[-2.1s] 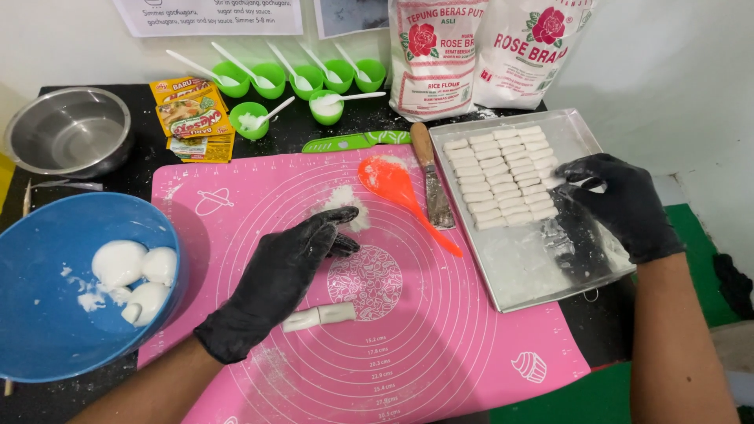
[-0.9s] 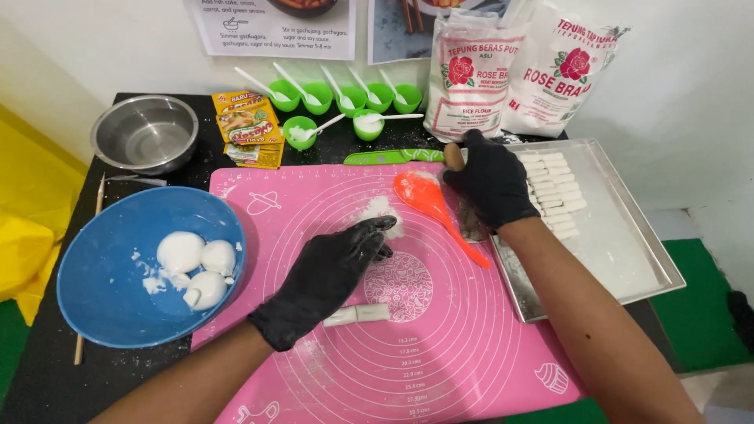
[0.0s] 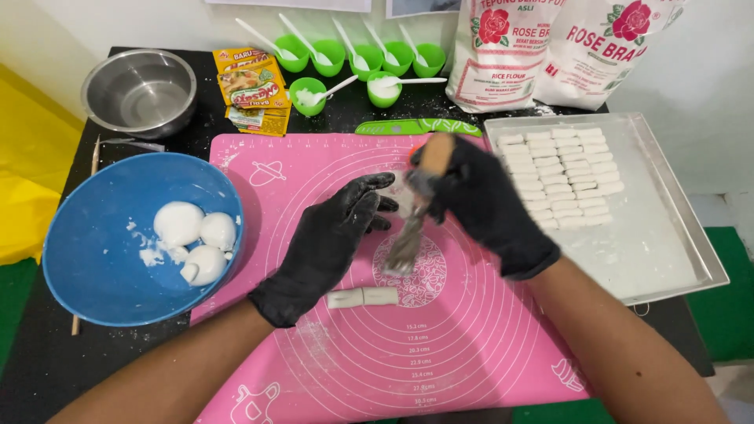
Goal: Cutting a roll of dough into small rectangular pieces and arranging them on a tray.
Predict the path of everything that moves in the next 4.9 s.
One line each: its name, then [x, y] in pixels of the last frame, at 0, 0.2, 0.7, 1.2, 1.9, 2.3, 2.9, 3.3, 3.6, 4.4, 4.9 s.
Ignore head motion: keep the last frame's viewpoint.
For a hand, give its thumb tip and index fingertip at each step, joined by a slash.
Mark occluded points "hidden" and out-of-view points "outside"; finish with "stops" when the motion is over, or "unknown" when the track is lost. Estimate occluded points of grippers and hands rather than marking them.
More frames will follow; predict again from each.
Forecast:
metal scraper with wooden handle: [418, 203] [400, 211] [393, 211] [386, 205] [384, 214] [382, 216] [381, 222] [380, 230] [378, 237] [399, 287] [436, 159]
small white dough piece: [381, 296] [381, 296] [381, 296] [381, 296] [381, 296] [381, 296] [382, 302] [382, 310] [384, 316] [443, 349] [406, 237]
left hand: [379, 192]/[393, 178] [386, 193]/[394, 183] [377, 192]/[383, 190] [359, 188]/[367, 179] [372, 180]/[379, 176] [372, 183]/[379, 180] [367, 187]/[376, 183] [360, 183]/[373, 176] [349, 186]/[372, 178] [328, 167]/[381, 162] [398, 195]/[417, 224]
right hand: [417, 171]/[419, 158] [394, 211]/[394, 169] [390, 222]/[394, 177] [379, 227]/[382, 182] [380, 229]/[380, 190] [378, 232]/[376, 197] [381, 236]/[372, 208] [377, 242]/[369, 207] [372, 246]/[364, 209] [404, 285]/[383, 264] [435, 153]/[432, 143]

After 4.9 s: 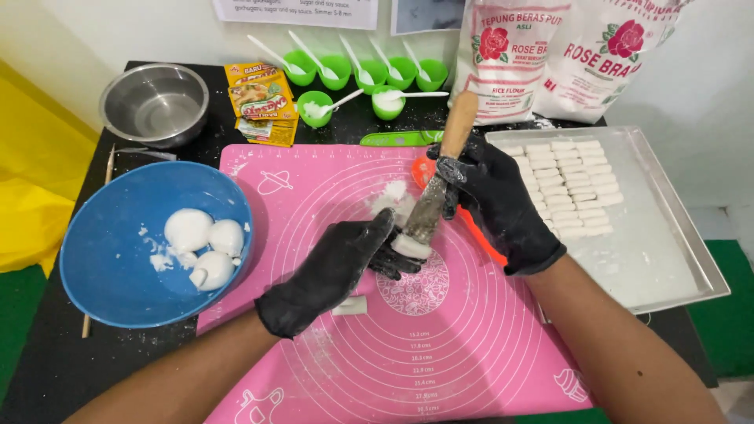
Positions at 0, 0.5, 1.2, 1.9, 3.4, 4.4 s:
metal scraper with wooden handle: [441, 172] [446, 171] [429, 198] [470, 139] [473, 162] [473, 162]
small white dough piece: [411, 247] [396, 230] [391, 222] [390, 218] [394, 196] [403, 202]
left hand: [404, 206]/[422, 235] [389, 203]/[411, 238] [384, 192]/[410, 225] [391, 197]/[414, 215] [366, 193]/[400, 193] [367, 186]/[416, 199]
right hand: [439, 166]/[437, 156] [443, 186]/[455, 149] [419, 214]/[438, 183] [459, 145]/[477, 120] [392, 211]/[396, 173] [394, 224]/[397, 181]

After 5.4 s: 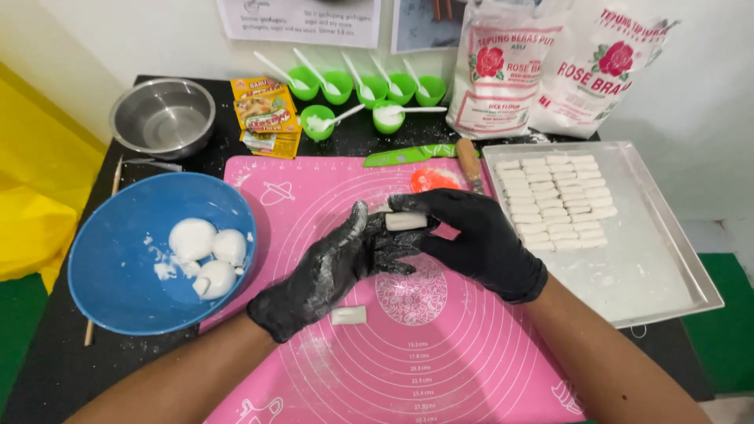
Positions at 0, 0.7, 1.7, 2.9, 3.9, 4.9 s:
left hand: [370, 202]/[420, 214] [367, 201]/[422, 213] [364, 199]/[420, 214] [357, 197]/[418, 212] [354, 197]/[407, 209] [350, 195]/[411, 214]
right hand: [399, 239]/[398, 204] [407, 231]/[409, 201] [400, 239]/[399, 210] [396, 240]/[397, 204] [398, 239]/[399, 213] [398, 262]/[390, 215]

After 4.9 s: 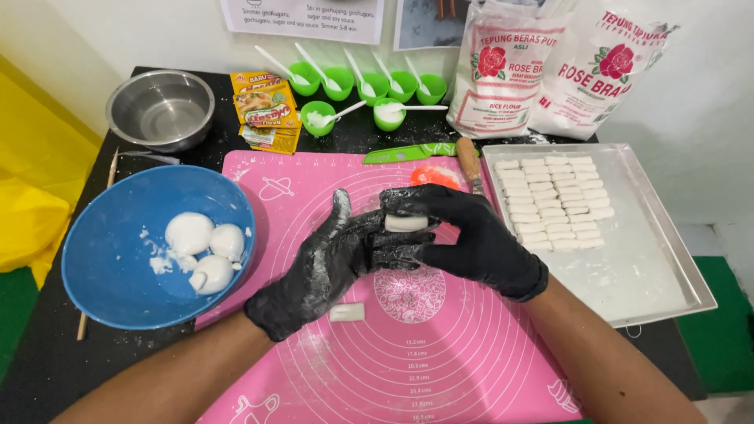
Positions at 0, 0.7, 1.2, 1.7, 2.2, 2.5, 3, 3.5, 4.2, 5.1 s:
small white dough piece: [406, 223] [405, 219] [404, 222] [401, 214] [412, 212] [530, 149] [618, 214] [610, 222] [606, 226] [605, 225]
left hand: [353, 191]/[414, 212] [356, 192]/[410, 205] [356, 193]/[413, 204] [361, 193]/[413, 199] [360, 199]/[395, 189] [360, 199]/[399, 193] [368, 207]/[408, 208] [370, 208]/[411, 219] stops
right hand: [400, 260]/[393, 212] [403, 256]/[397, 206] [396, 245]/[389, 206] [399, 232]/[401, 192] [416, 225]/[414, 200] [519, 170]/[522, 137] [620, 218]/[616, 205] [621, 220]/[619, 206] [611, 221]/[605, 215] [612, 230]/[604, 216]

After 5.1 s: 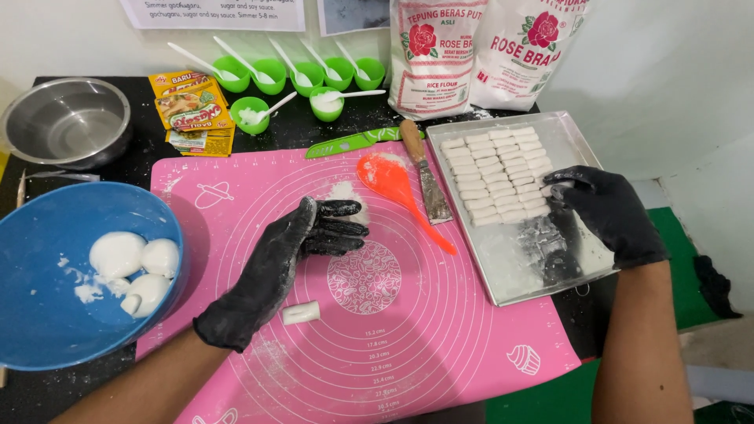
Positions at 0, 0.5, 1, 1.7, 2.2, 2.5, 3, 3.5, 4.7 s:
right hand: [555, 193]/[547, 181] [559, 196]/[552, 180] [567, 188]/[553, 178] [579, 187]/[562, 170] [570, 198]/[559, 176] [577, 203]/[556, 180] [573, 199]/[564, 171] [571, 194]/[566, 174] [573, 193]/[555, 179]

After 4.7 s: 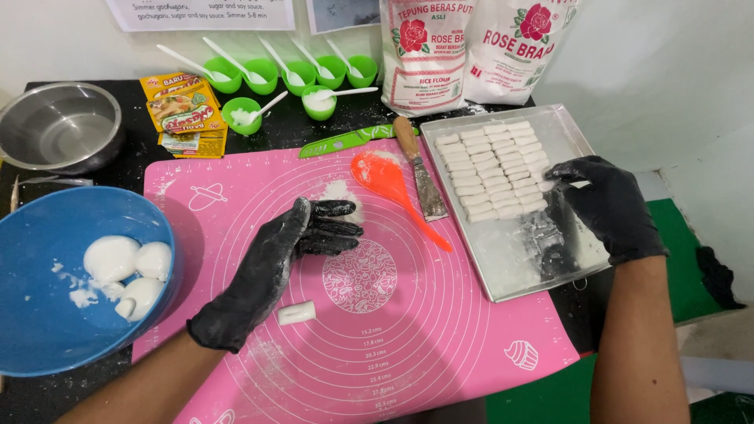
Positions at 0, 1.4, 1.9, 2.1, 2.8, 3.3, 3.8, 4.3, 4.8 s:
metal scraper with wooden handle: [418, 167] [412, 167] [377, 142] [317, 191] [294, 217] [310, 196] [307, 203] [291, 231] [286, 227]
small white dough piece: [548, 184] [531, 187] stops
left hand: [301, 202]/[348, 207] [270, 180]/[295, 159] [266, 189]/[287, 173] [251, 177]/[275, 156] [269, 195]/[272, 170] [262, 187]/[267, 163] [254, 189]/[290, 174] [266, 193]/[278, 169] [271, 190]/[275, 163]
right hand: [569, 188]/[552, 174] [410, 160]/[418, 131] [382, 156]/[387, 123] [328, 203]/[318, 159] [292, 240]/[296, 195] [313, 216]/[317, 176] [300, 223]/[306, 185] [298, 247]/[290, 202] [292, 247]/[287, 204]

